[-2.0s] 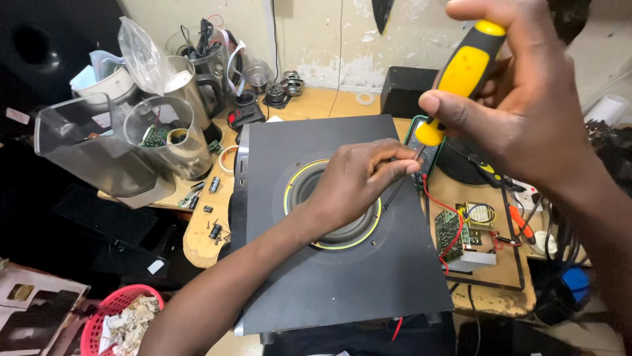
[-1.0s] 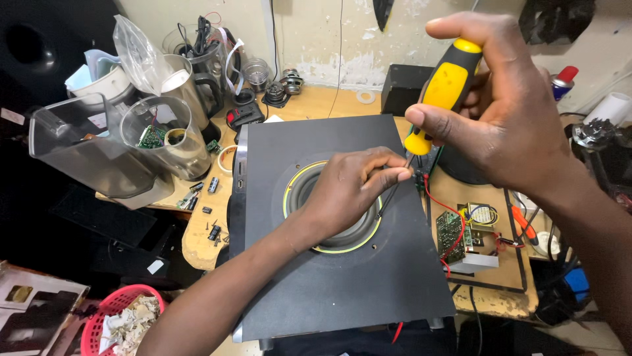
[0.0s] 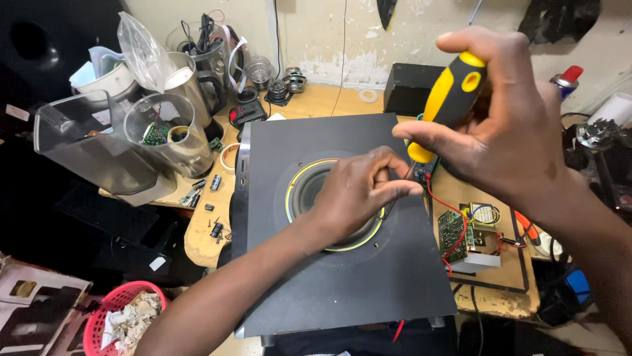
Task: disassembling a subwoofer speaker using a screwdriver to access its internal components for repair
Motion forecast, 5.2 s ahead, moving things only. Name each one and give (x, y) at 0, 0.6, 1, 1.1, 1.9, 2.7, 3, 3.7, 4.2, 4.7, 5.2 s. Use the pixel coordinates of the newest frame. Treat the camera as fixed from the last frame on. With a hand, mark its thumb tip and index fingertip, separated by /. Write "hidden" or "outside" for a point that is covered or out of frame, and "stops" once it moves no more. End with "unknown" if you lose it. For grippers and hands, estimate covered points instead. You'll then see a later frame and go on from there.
yellow and black screwdriver: (437, 117) (436, 115) (446, 119) (445, 118) (449, 123) (442, 123) (449, 131) (444, 128) (446, 137) (432, 140) (430, 139)
left hand: (418, 190)/(401, 177) (414, 181)/(401, 181) (417, 188)/(406, 174) (420, 196)/(402, 178) (412, 192)/(400, 181) (404, 187)/(400, 183) (413, 199)/(407, 182) (418, 205)/(408, 181) (400, 188)/(411, 182) (391, 189)/(409, 188) (401, 192)/(402, 189)
right hand: (395, 134)/(449, 47) (427, 132)/(443, 35) (418, 128)/(463, 59) (413, 122)/(460, 57) (416, 121)/(462, 70) (426, 139)/(441, 44) (424, 133)/(456, 79) (407, 124)/(452, 83) (424, 152)/(437, 94) (415, 166)/(413, 98) (431, 160)/(412, 97)

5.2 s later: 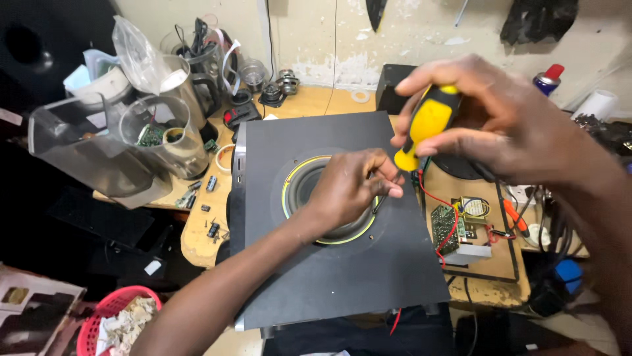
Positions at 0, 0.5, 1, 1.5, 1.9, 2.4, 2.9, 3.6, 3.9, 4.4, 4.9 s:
yellow and black screwdriver: (421, 133) (420, 132) (425, 130) (422, 136) (423, 131) (423, 127) (426, 128) (430, 120) (436, 127) (444, 134) (496, 141)
left hand: (395, 187)/(396, 184) (392, 188)/(399, 187) (386, 186)/(402, 187) (403, 192)/(398, 189) (395, 188)/(401, 187) (392, 187)/(402, 183) (394, 187)/(404, 190) (392, 186)/(403, 190) (392, 188)/(403, 191) (336, 150)/(336, 136) (353, 157)/(365, 141)
right hand: (422, 152)/(403, 93) (424, 150)/(399, 90) (428, 148)/(411, 83) (426, 155)/(402, 84) (427, 146)/(411, 86) (426, 141)/(415, 78) (423, 150)/(423, 43) (426, 138)/(431, 78) (411, 129)/(456, 80) (424, 136)/(463, 80) (475, 140)/(534, 88)

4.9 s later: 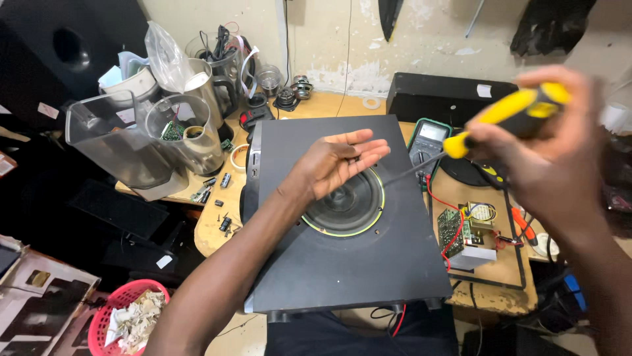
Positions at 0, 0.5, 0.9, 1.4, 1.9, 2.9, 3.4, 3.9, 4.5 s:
yellow and black screwdriver: (491, 131) (532, 139) (537, 141) (531, 133) (523, 130) (542, 105) (441, 46) (410, 59) (399, 58)
small black screw: hidden hidden hidden (375, 145) (372, 142) (388, 151) (361, 146) (356, 150) (350, 154)
left hand: (360, 152)/(371, 138) (361, 149)/(370, 137) (360, 130)/(362, 145) (369, 145)/(377, 144) (366, 139)/(373, 142) (344, 119)/(354, 128) (369, 132)/(378, 125) (370, 134)/(372, 130) (366, 133)/(367, 130)
right hand: (472, 130)/(525, 81) (539, 127)/(549, 119) (548, 127)/(532, 135) (549, 120)/(603, 100) (533, 123)/(593, 92) (552, 94)/(539, 88) (430, 36)/(448, 39) (395, 57)/(434, 24) (382, 63)/(409, 10)

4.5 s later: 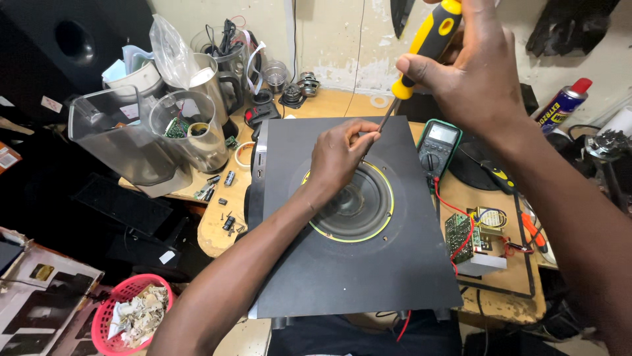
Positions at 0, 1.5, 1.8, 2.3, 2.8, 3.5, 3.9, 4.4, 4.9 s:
yellow and black screwdriver: (418, 59) (405, 57) (399, 61) (404, 60) (407, 57) (406, 61) (394, 66) (400, 61) (394, 62)
left hand: (377, 136)/(378, 132) (375, 138)/(372, 143) (371, 138)/(376, 140) (378, 143)/(369, 146) (373, 143)/(374, 142) (377, 143)/(373, 135) (377, 139)/(372, 141) (376, 136)/(371, 139) (375, 138)/(375, 137)
right hand: (400, 64)/(431, 8) (400, 62)/(405, 25) (392, 68)/(397, 6) (379, 48)/(420, 16) (389, 71)/(416, 29) (384, 66)/(404, 22) (392, 71)/(394, 38) (390, 67)/(403, 21) (392, 71)/(384, 34)

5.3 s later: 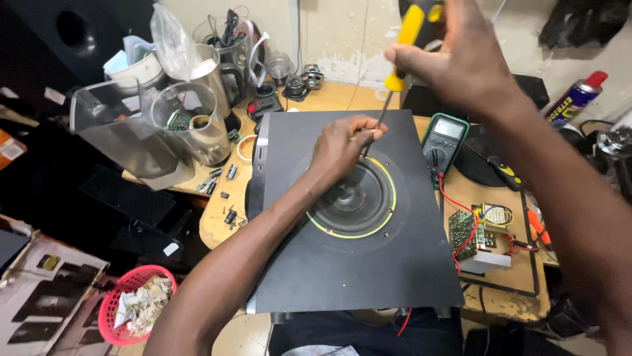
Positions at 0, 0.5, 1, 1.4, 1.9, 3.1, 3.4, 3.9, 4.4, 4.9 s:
yellow and black screwdriver: (404, 53) (398, 51) (389, 53) (395, 48) (396, 49) (404, 55) (396, 53) (382, 52) (388, 46) (409, 51)
small black screw: (365, 155) (358, 153) (354, 157) (353, 156) (357, 153) (352, 158) (350, 158) (346, 161) (344, 157) (353, 161)
left hand: (377, 132)/(384, 131) (379, 127)/(368, 130) (372, 127)/(374, 130) (369, 128)/(378, 130) (371, 131)/(377, 129) (369, 132)/(379, 133) (368, 133)/(378, 135) (364, 134)/(373, 136) (366, 136)/(375, 138) (370, 139)/(379, 140)
right hand: (392, 53)/(419, 18) (376, 56)/(401, 7) (381, 64)/(373, 18) (381, 50)/(405, 14) (393, 45)/outside (390, 61)/(397, 20) (397, 59)/outside (382, 63)/outside (384, 53)/outside (389, 53)/outside

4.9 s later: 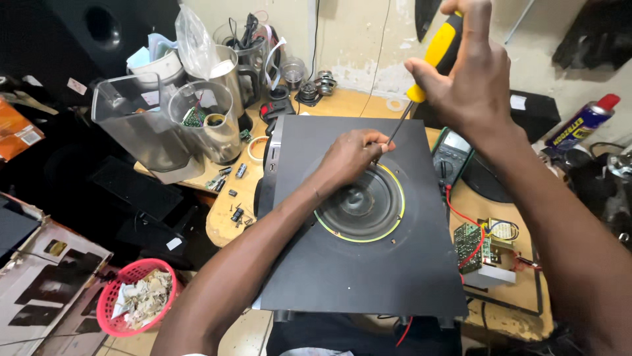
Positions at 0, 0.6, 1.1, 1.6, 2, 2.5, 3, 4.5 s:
yellow and black screwdriver: (432, 64) (445, 69) (483, 75) (459, 90) (446, 91) (449, 98) (455, 101) (372, 73)
small black screw: hidden hidden hidden (320, 154) (312, 148) (308, 145) (313, 143) (315, 171)
left hand: (386, 147)/(394, 149) (326, 147)/(336, 116) (317, 146)/(324, 135) (307, 139)/(312, 139) (301, 140)/(309, 146) (296, 134)/(306, 145) (303, 142)/(309, 142) (328, 158)/(333, 160)
right hand: (412, 64)/(452, 16) (425, 70)/(468, 16) (474, 42)/outside (442, 61)/(543, 9) (425, 64)/(531, 11) (425, 75)/(539, 25) (434, 79)/(544, 32) (354, 70)/(396, 11)

